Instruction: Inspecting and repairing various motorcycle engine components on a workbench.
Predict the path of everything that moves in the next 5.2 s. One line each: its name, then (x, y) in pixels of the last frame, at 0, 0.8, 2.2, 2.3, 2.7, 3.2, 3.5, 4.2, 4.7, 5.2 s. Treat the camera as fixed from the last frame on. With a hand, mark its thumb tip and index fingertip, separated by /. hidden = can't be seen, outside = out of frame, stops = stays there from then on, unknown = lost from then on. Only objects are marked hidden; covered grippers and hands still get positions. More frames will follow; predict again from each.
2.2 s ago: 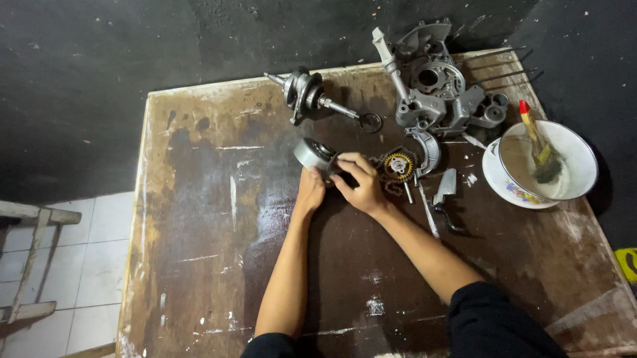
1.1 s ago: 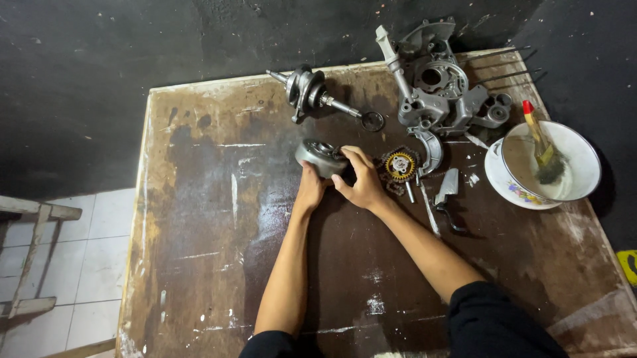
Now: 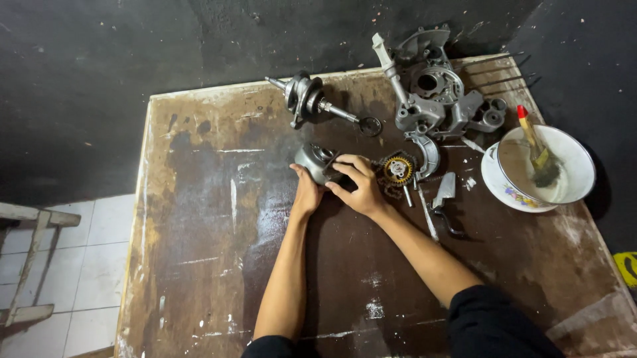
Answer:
left hand: (297, 166)/(313, 156) (298, 172)/(329, 167) (303, 168)/(330, 167) (302, 168)/(329, 163) (308, 168)/(316, 159) (298, 163)/(324, 158) (298, 162)/(326, 158) (313, 165)/(326, 161) (305, 160)/(328, 161) (307, 158)/(325, 157)

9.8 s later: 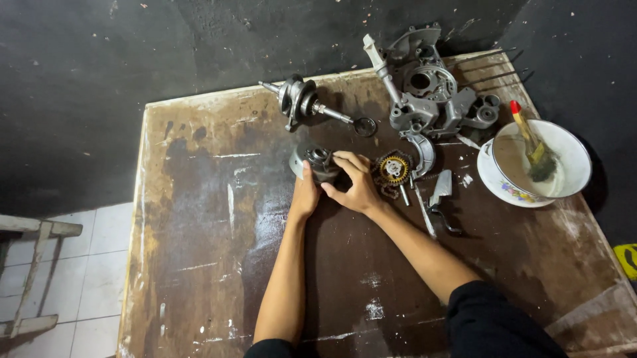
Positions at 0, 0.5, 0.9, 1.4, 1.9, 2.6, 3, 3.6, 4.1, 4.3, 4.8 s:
left hand: (303, 162)/(320, 158) (292, 163)/(320, 156) (318, 166)/(327, 162) (312, 168)/(324, 161) (300, 166)/(324, 167) (296, 166)/(323, 164) (294, 166)/(322, 161) (289, 166)/(323, 159) (292, 165)/(325, 162) (291, 165)/(323, 159) (314, 168)/(328, 165)

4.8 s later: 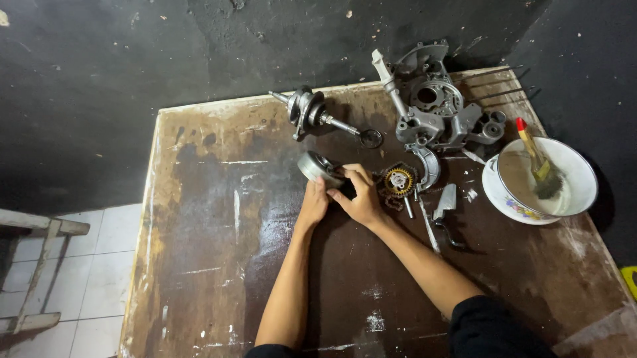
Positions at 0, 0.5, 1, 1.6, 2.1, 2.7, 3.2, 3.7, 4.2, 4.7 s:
small piece of dark sandpaper: (337, 177) (328, 185) (333, 180) (330, 185) (330, 184) (333, 178) (335, 180) (326, 184) (326, 183) (330, 181)
left hand: (318, 175)/(332, 172) (305, 176)/(330, 181) (306, 172)/(329, 170) (300, 171)/(333, 171) (300, 169)/(332, 168) (300, 167)/(331, 164) (300, 169)/(331, 165) (296, 169)/(330, 168) stops
right hand: (330, 189)/(339, 172) (332, 197)/(335, 183) (331, 195)/(337, 172) (331, 197)/(335, 176) (333, 196)/(334, 177) (332, 193)/(340, 171) (332, 192)/(339, 170) (330, 200)/(331, 182) (329, 200)/(332, 176) (327, 195)/(337, 167)

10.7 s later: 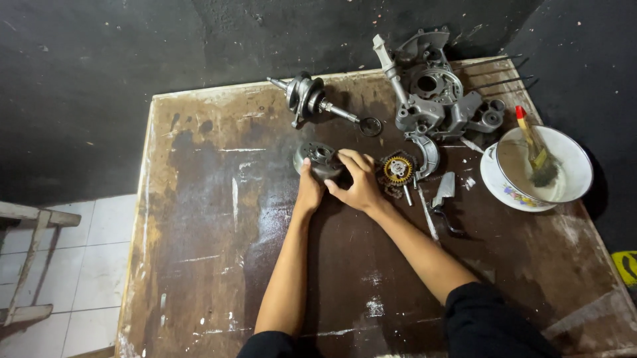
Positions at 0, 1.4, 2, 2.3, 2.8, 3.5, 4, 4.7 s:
right hand: (329, 182)/(337, 155) (325, 185)/(329, 161) (325, 185)/(328, 164) (324, 186)/(327, 163) (325, 180)/(332, 158) (323, 186)/(327, 163) stops

